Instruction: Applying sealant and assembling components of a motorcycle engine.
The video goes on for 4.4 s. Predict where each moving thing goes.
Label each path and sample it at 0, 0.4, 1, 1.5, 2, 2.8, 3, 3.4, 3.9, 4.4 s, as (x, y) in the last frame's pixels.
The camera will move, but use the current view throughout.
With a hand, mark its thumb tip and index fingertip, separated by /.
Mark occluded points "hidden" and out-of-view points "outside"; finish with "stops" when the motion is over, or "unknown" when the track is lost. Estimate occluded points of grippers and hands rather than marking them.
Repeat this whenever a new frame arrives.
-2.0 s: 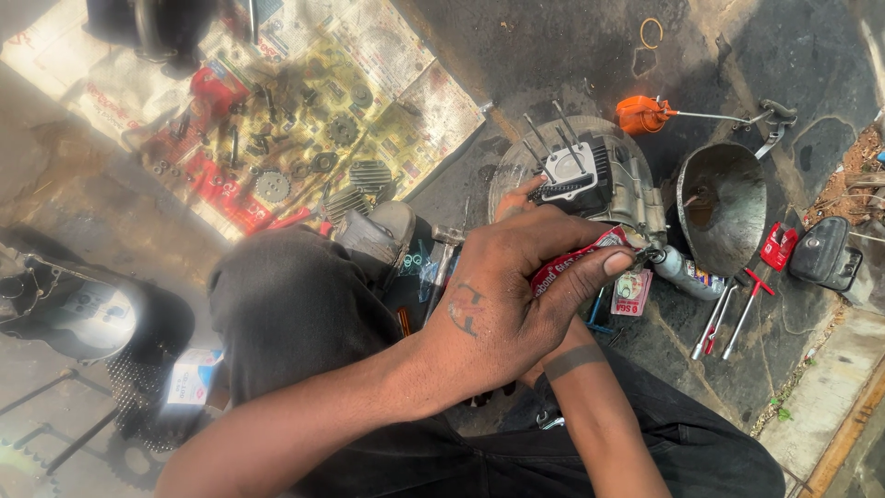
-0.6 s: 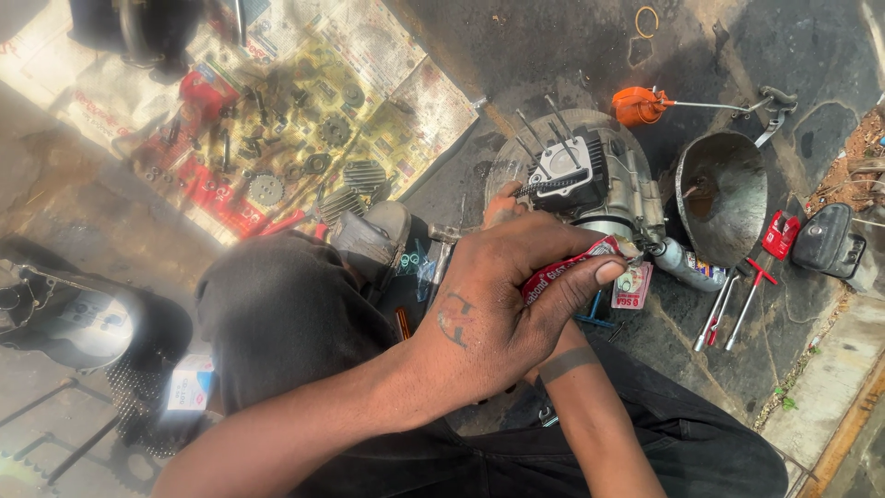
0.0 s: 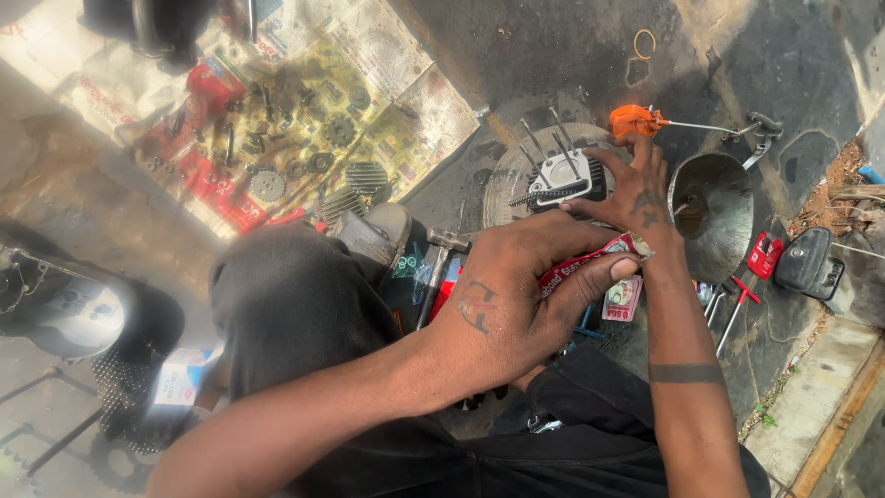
red sealant tube: (589, 260) (586, 260) (583, 253) (584, 246) (610, 277) (596, 293) (596, 293) (590, 289) (581, 310) (580, 288)
left hand: (631, 273)/(631, 251) (628, 273)/(627, 243) (625, 264)/(621, 237) (619, 260)/(610, 242) (621, 295)/(614, 283) (603, 309)/(594, 293) (603, 310)/(594, 295) (593, 305)/(586, 290) (583, 323)/(583, 309) (589, 302)/(584, 281)
right hand: (566, 212)/(589, 158) (603, 225)/(588, 173) (595, 223)/(587, 175) (603, 238)/(605, 206) (621, 373)/(649, 275) (594, 371)/(610, 308) (595, 365)/(615, 311) (570, 356)/(607, 299) (564, 365)/(578, 314) (565, 257)/(591, 207)

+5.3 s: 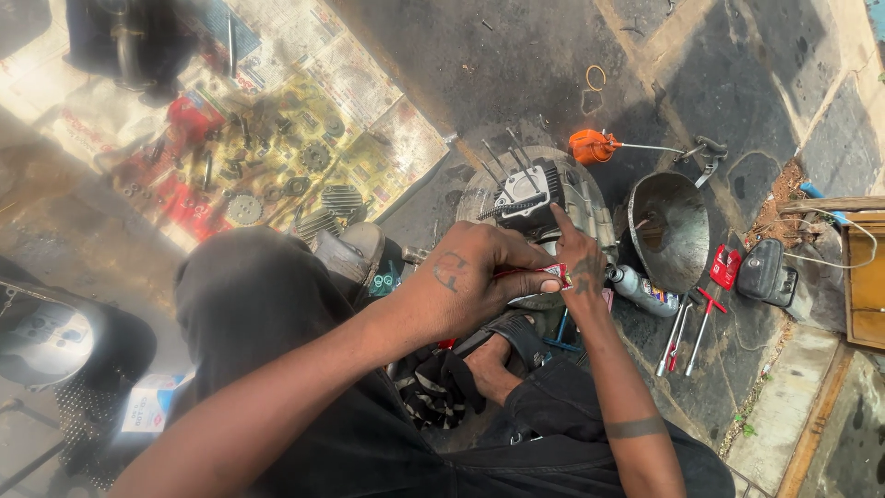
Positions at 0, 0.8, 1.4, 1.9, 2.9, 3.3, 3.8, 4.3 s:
red sealant tube: (545, 275) (546, 274) (543, 273) (536, 235) (520, 203) (518, 223) (540, 253) (552, 275)
left hand: (553, 289)/(555, 268) (552, 290)/(553, 271) (555, 291)/(556, 270) (544, 253)/(538, 239) (518, 218)/(521, 198) (522, 235)/(521, 218) (542, 267)/(545, 250) (549, 285)/(560, 272)
right hand: (541, 245)/(556, 204) (493, 254)/(515, 209) (486, 243)/(515, 210) (541, 229)/(540, 169) (442, 363)/(439, 335) (448, 378)/(442, 374) (550, 289)/(573, 244) (559, 289)/(570, 272)

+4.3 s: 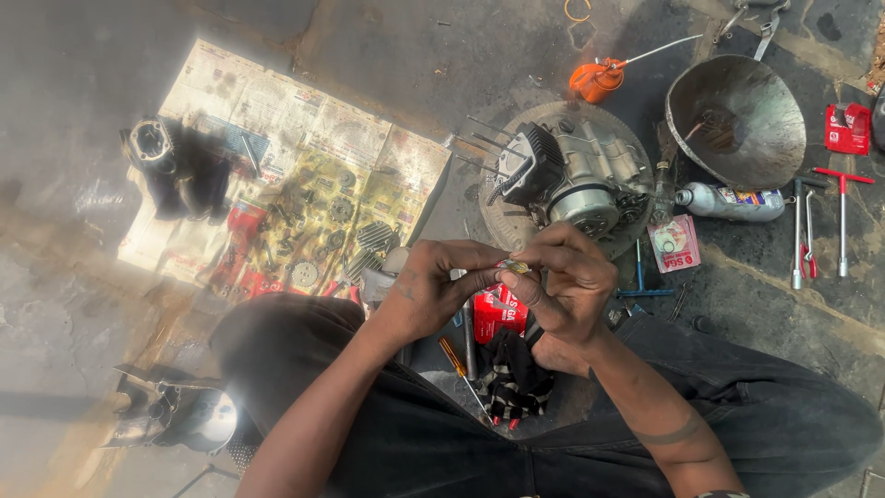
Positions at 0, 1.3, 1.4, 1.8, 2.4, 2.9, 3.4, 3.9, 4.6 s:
red sealant tube: (501, 266) (508, 279) (505, 277) (496, 288) (491, 290) (497, 293) (520, 338) (517, 344) (515, 347)
left hand: (498, 277)/(510, 259) (501, 285)/(510, 266) (495, 289)/(506, 271) (486, 299)/(499, 278) (480, 300)/(494, 277) (483, 303)/(497, 281) (498, 332)/(515, 326) (502, 341)/(514, 335) (502, 352)/(511, 336)
right hand: (513, 276)/(518, 257) (595, 222)/(605, 215) (583, 216)/(591, 203) (558, 203)/(560, 196) (559, 210)/(567, 205) (561, 203)/(570, 175) (556, 216)/(522, 147) (555, 216)/(520, 151) (548, 213)/(520, 141)

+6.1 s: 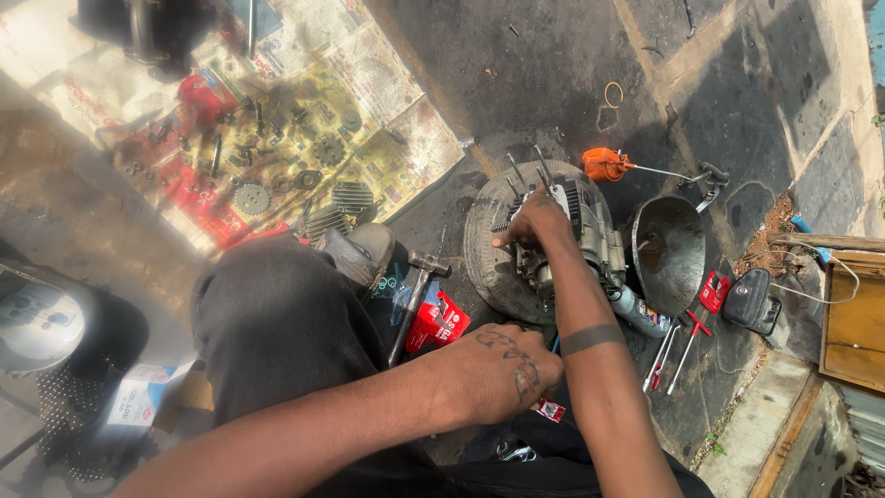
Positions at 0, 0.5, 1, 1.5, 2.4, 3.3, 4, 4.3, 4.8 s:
red sealant tube: (548, 409) (543, 407) (537, 409) (539, 409) (527, 369) hidden (528, 291) (524, 291) (531, 284)
left hand: (536, 391)/(534, 386) (524, 399)/(525, 398) (529, 387)/(524, 387) (518, 413)/(523, 387) (518, 380)/(512, 359) (497, 299)/(497, 298) (528, 296)/(520, 288) (525, 293)/(520, 290) (534, 285)/(525, 280)
right hand: (497, 240)/(550, 186) (497, 249)/(534, 209) (494, 274)/(517, 219) (463, 217)/(519, 195) (418, 395)/(401, 349) (431, 362)/(434, 348) (549, 295)/(549, 281) (527, 293)/(529, 283) (550, 289)/(548, 274)

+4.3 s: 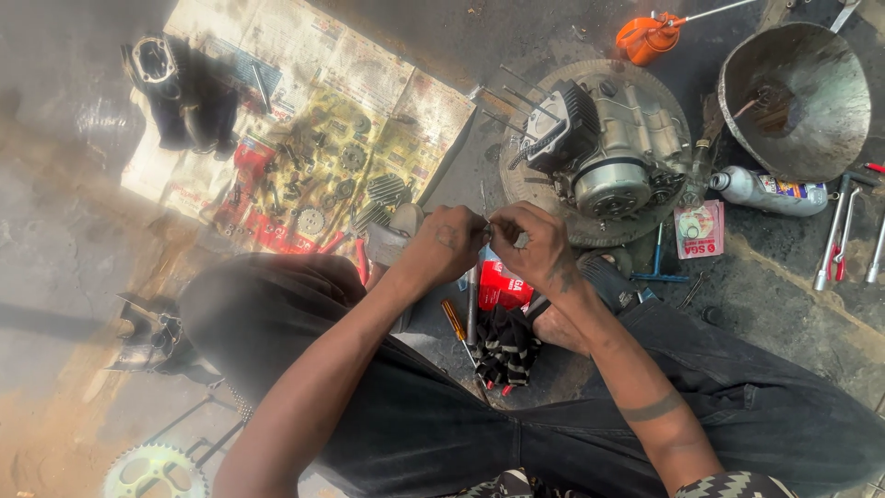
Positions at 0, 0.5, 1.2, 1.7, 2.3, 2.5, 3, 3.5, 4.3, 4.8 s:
red sealant tube: (487, 231) (490, 220) (484, 222) (502, 215) (492, 220) (500, 221) (496, 229) (500, 220) hidden hidden
left hand: (485, 233)/(486, 232) (488, 223)/(487, 219) (483, 222)/(484, 220) (500, 216)/(500, 206) (486, 219)/(493, 207) (489, 225)/(501, 203) (492, 230)/(497, 212) (486, 225)/(493, 210) (486, 240)/(493, 232) (481, 251)/(489, 238)
right hand: (494, 232)/(491, 222) (505, 220)/(498, 205) (496, 225)/(495, 208) (524, 216)/(514, 215) (502, 222)/(498, 219) (518, 213)/(504, 215) (498, 229)/(495, 229) (521, 208)/(526, 176) (513, 207)/(524, 151) (505, 310)/(499, 284)

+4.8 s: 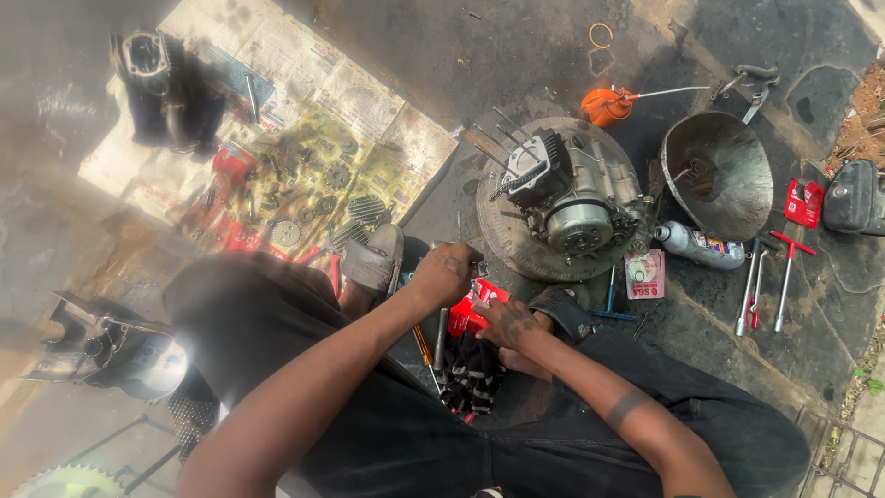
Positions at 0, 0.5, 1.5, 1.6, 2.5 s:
black and white patterned rag: (469, 376) (483, 397) (497, 298) stops
left hand: (472, 271)/(480, 260) (457, 349)/(454, 330) (439, 294)/(445, 278) (436, 294)/(439, 279) (242, 146)/(226, 140)
right hand: (482, 335)/(477, 310) (497, 389)/(494, 382) (428, 352)/(418, 342) (413, 363)/(403, 348) (467, 241)/(468, 225)

